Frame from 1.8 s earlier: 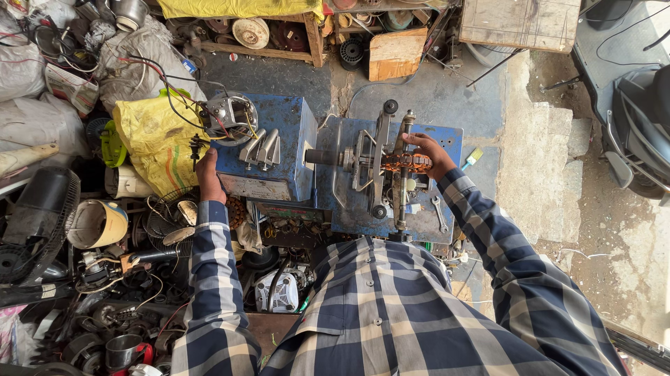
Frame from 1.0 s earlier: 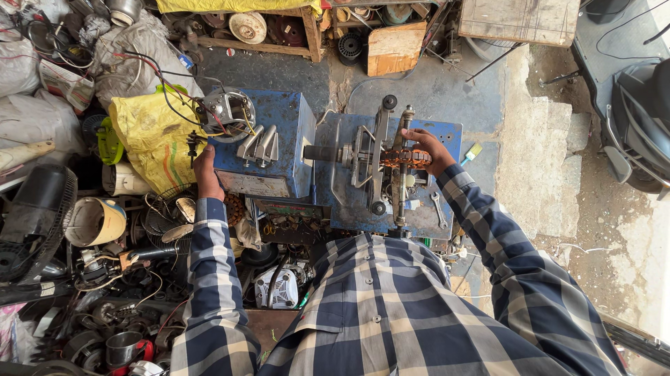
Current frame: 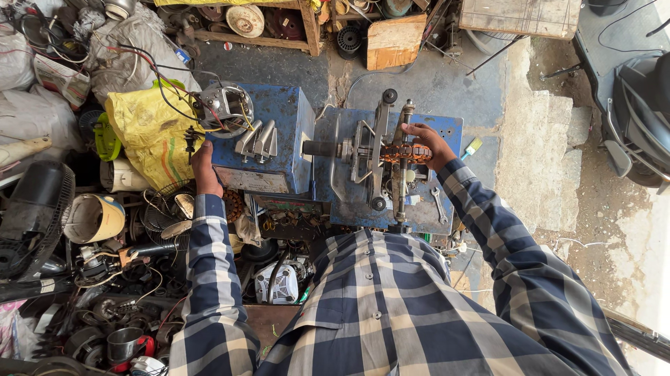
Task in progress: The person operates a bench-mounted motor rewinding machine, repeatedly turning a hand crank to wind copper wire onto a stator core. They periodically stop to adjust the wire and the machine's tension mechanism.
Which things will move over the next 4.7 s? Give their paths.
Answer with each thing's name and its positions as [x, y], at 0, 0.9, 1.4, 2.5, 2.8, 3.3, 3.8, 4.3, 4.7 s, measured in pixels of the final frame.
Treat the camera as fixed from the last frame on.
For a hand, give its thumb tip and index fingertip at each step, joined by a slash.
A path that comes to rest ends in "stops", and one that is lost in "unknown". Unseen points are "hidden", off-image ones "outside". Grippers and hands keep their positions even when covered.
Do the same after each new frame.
copper-wound stator core on shaft: [405, 153] [404, 152] [404, 154] [406, 152] [419, 147] [426, 144] [423, 128] [423, 138] [425, 148]
left hand: [207, 144]/[215, 148] [206, 145]/[211, 141] [207, 143]/[212, 154] [204, 147]/[210, 146] [214, 132]/[211, 126] [393, 143]/[398, 128] [414, 162]/[410, 158] [424, 118]/[416, 115] [414, 107]/[410, 109]
right hand: [406, 125]/[408, 127] [406, 124]/[407, 127] [406, 126]/[408, 128] [432, 122]/[436, 122] [402, 166]/[423, 149] [410, 150]/[432, 130] [426, 148]/[429, 138] [430, 153]/[435, 145] [452, 142]/[446, 141]

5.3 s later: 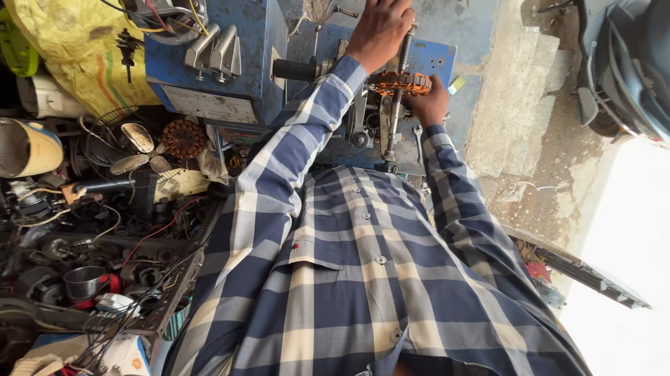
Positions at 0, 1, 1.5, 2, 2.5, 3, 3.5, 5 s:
left hand: [404, 24]/[404, 19] [291, 71]/[268, 45] [135, 78]/[152, 68] [195, 127]/[156, 125] [307, 134]/[310, 145] [301, 137]/[301, 148] [184, 136]/[200, 140] [187, 63]/[188, 55]
right hand: [411, 79]/[428, 76] [420, 54]/[410, 54] [428, 44]/[407, 62] [416, 47]/[404, 53] [418, 44]/[403, 43] [411, 63]/[409, 36] [418, 55]/[408, 58] [404, 95]/[402, 48]

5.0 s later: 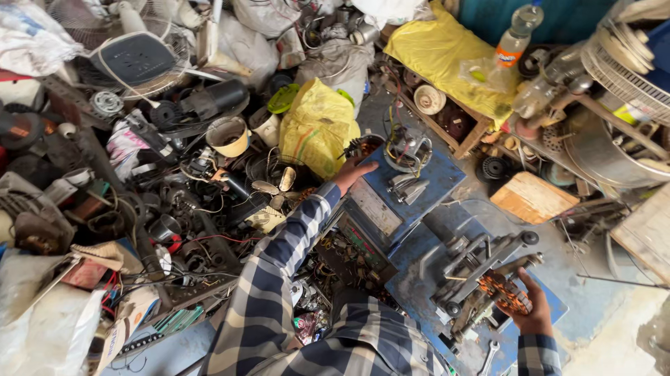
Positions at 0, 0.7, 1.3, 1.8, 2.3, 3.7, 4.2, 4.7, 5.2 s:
left hand: [375, 165]/[374, 161] [358, 161]/[355, 153] [357, 164]/[355, 163] [357, 164]/[352, 160] [356, 164]/[348, 158] [362, 163]/[359, 161] [361, 163]/[357, 162] [360, 164]/[357, 160] [358, 163]/[348, 156]
right hand: [500, 295]/[518, 262] [496, 296]/[515, 275] [520, 272]/[510, 270] stops

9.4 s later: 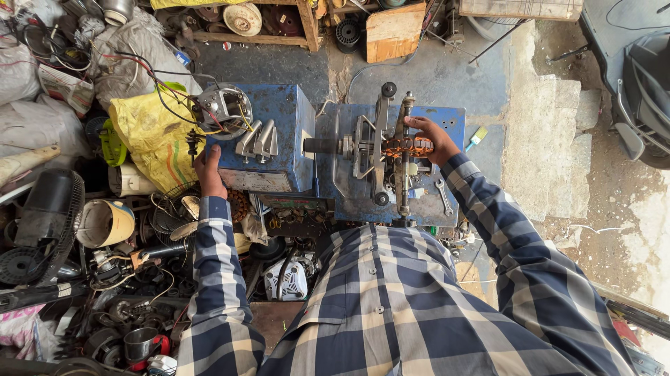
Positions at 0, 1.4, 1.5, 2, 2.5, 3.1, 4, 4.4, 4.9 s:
left hand: [215, 148]/[217, 144] [215, 148]/[217, 144] [215, 148]/[217, 145] [212, 147]/[205, 146] [215, 148]/[219, 145] [212, 149]/[205, 146] [212, 148]/[207, 145] [213, 149]/[203, 147] [213, 147]/[200, 147]
right hand: [407, 117]/[405, 121] [407, 117]/[406, 121] [407, 117]/[406, 121] [408, 116]/[406, 120] [408, 117]/[407, 120] [407, 115]/[406, 119] [407, 114]/[407, 118] [407, 114]/[406, 117] [431, 114]/[432, 117]

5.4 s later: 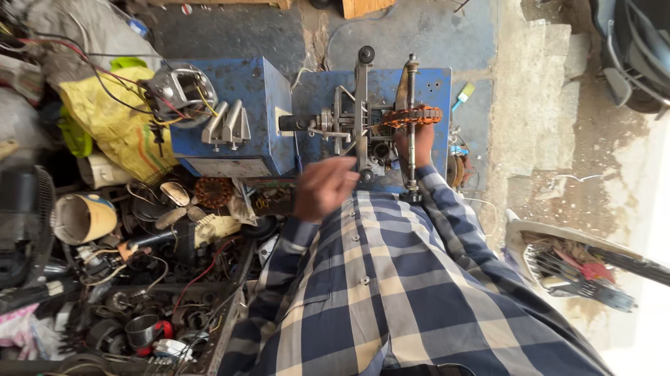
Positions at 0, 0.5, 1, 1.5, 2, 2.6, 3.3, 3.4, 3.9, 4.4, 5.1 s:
copper-wound stator core on shaft: [411, 116] [404, 113] [408, 112] [399, 114] [410, 114] [405, 120] [397, 117] [396, 116] [392, 116] [392, 114] [391, 120]
left hand: [356, 179]/[353, 160] [371, 131]/[372, 103] [412, 90]/[401, 88] [394, 136]/[392, 122] [388, 103]/[382, 103] [394, 83]/[388, 81] [387, 70]/[395, 64] [390, 69]/[397, 63] [393, 70]/[398, 64] [367, 97]/[365, 82] [144, 147]/[147, 131]
right hand: [396, 131]/[413, 114] [392, 120]/[416, 92] [407, 117]/[417, 99] [403, 98]/[404, 99] [394, 141]/[398, 123] [430, 114]/[425, 113] [425, 93]/[420, 94] [405, 114]/[402, 115] [394, 114]/[389, 110] [388, 114]/[388, 110] [457, 63]/[441, 70]

